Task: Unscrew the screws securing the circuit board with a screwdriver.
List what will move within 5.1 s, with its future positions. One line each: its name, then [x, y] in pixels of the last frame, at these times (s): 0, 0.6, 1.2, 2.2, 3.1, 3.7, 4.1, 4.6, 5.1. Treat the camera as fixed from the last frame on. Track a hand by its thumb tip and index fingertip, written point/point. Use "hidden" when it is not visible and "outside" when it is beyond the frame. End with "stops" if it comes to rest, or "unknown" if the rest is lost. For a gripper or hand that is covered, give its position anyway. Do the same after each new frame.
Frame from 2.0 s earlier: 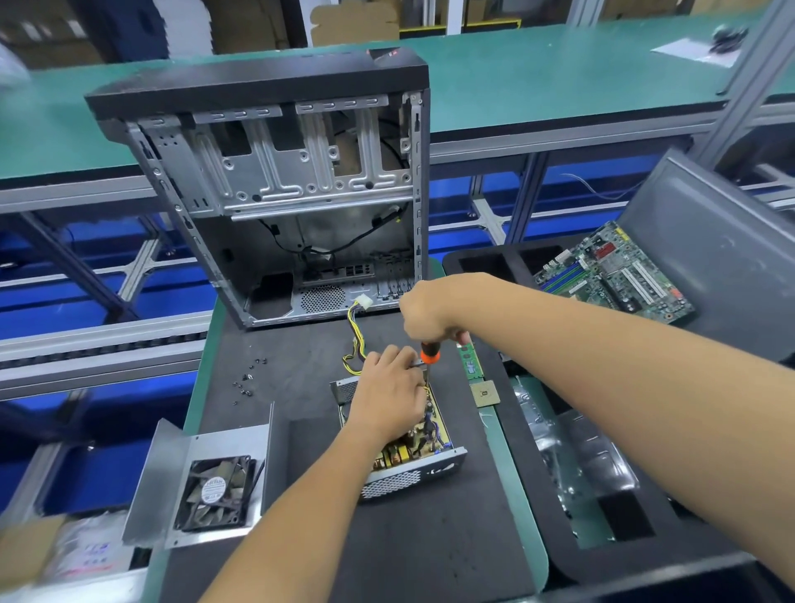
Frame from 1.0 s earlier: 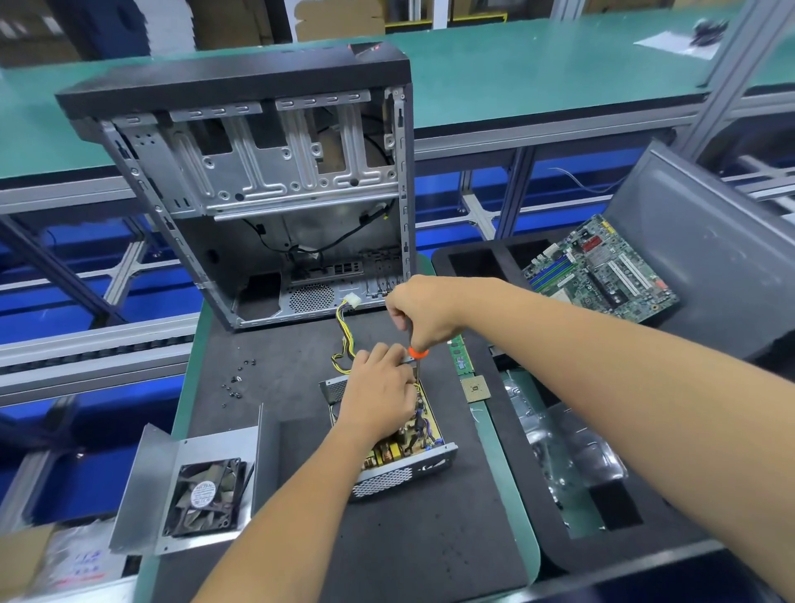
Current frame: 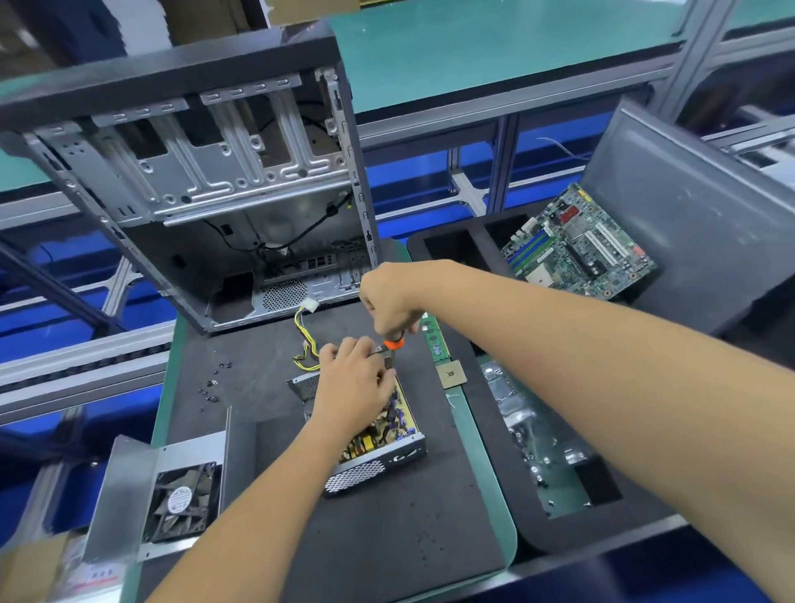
orange and black screwdriver: [394, 339] [433, 333] [446, 337] [400, 335] [398, 337] [395, 335] [394, 338] [379, 338] [382, 338]
left hand: [384, 370]/[372, 379] [387, 377]/[390, 372] [395, 371]/[388, 370] [379, 386]/[372, 385] [378, 386]/[372, 390] [378, 386]/[371, 389] [377, 387]/[370, 389] [373, 387]/[371, 385] [375, 377]/[374, 380]
right hand: [398, 321]/[398, 320] [435, 322]/[450, 325] [449, 329]/[465, 329] [393, 316]/[410, 319] [388, 315]/[406, 320] [386, 310]/[403, 316] [385, 318]/[401, 314] [353, 299]/[366, 310] [374, 323]/[381, 312]

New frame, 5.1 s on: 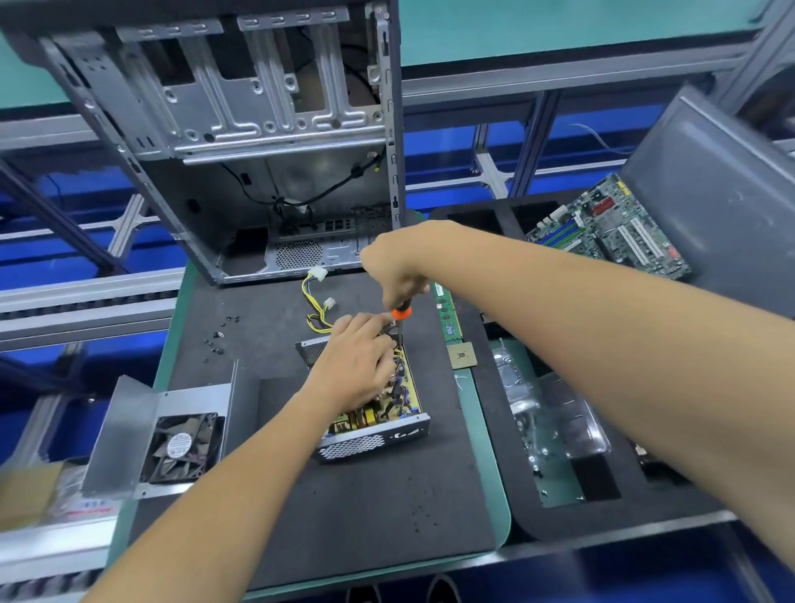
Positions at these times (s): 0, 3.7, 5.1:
left hand: [387, 348]/[385, 352] [396, 313]/[410, 303] [410, 325]/[418, 304]
right hand: [394, 293]/[404, 283] [402, 266]/[416, 280] [391, 292]/[384, 273]

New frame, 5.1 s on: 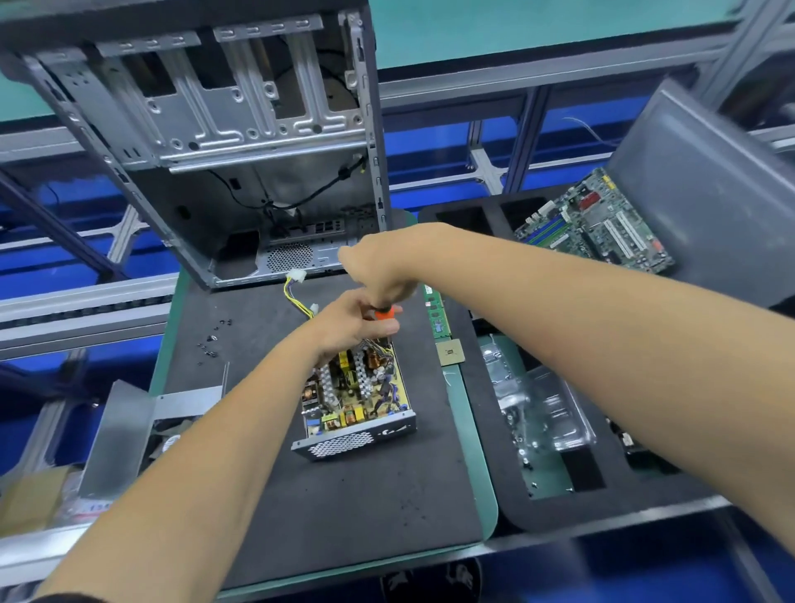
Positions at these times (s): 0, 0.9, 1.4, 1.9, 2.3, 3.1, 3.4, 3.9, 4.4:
orange and black screwdriver: [384, 312] [385, 302] [394, 309] [401, 307] [407, 310] [406, 314] [408, 308] [426, 303] [420, 301]
left hand: [395, 324]/[403, 304] [389, 314]/[393, 300] [389, 313]/[401, 301] [388, 322]/[394, 304] [384, 347]/[390, 350] [368, 356]/[361, 361] [367, 356]/[362, 357] [388, 351]/[383, 334] [397, 337]/[391, 339]

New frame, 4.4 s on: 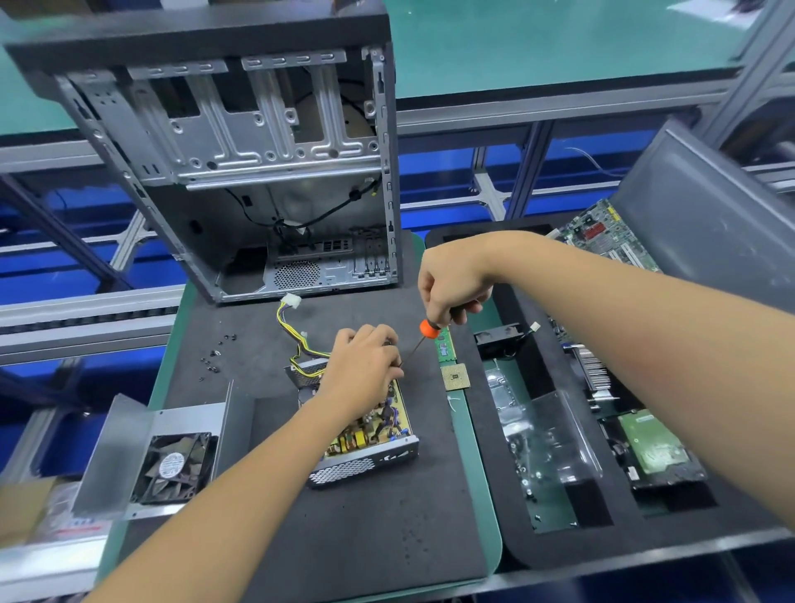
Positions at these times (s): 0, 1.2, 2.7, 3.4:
orange and black screwdriver: [430, 327] [441, 350] [387, 345] [404, 375]
left hand: [403, 361]/[397, 363] [417, 368]/[418, 360] [222, 353]/[222, 356] [377, 435]/[395, 430]
right hand: [437, 321]/[442, 318] [447, 343]/[453, 338] [386, 335]/[390, 340] [407, 361]/[413, 354]

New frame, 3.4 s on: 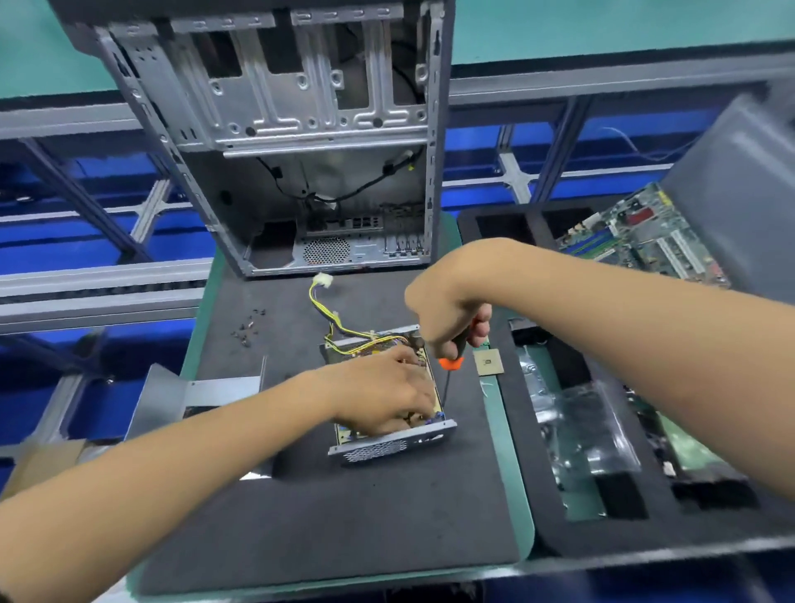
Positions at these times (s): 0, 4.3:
orange and black screwdriver: [451, 359] [444, 390]
left hand: [416, 418]/[432, 414] [437, 413]/[432, 399]
right hand: [454, 345]/[462, 338] [431, 363]/[460, 361]

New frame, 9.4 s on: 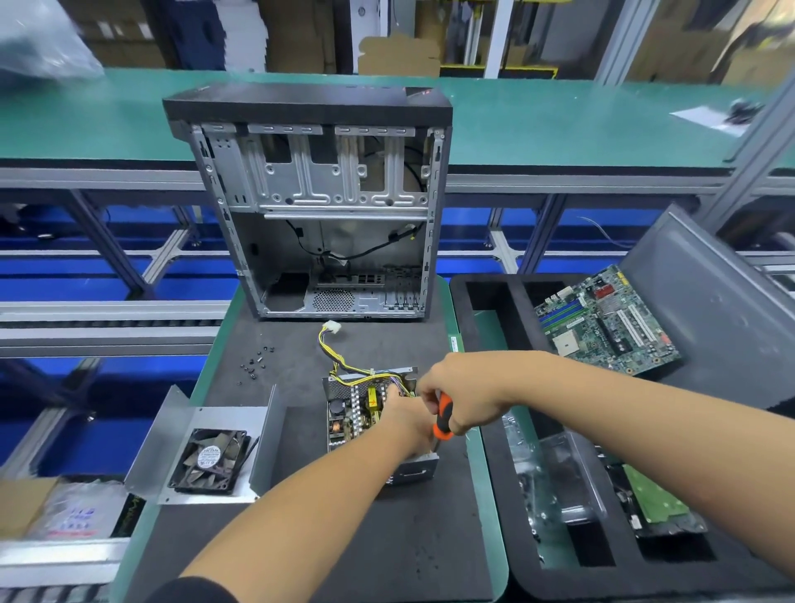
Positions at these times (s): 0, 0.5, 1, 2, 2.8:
orange and black screwdriver: [442, 424] [446, 425] [425, 416] [353, 343] [357, 388]
right hand: [453, 421]/[439, 410] [456, 423]/[439, 410] [422, 415]/[421, 401] [346, 331]/[354, 323] [342, 371]/[353, 361]

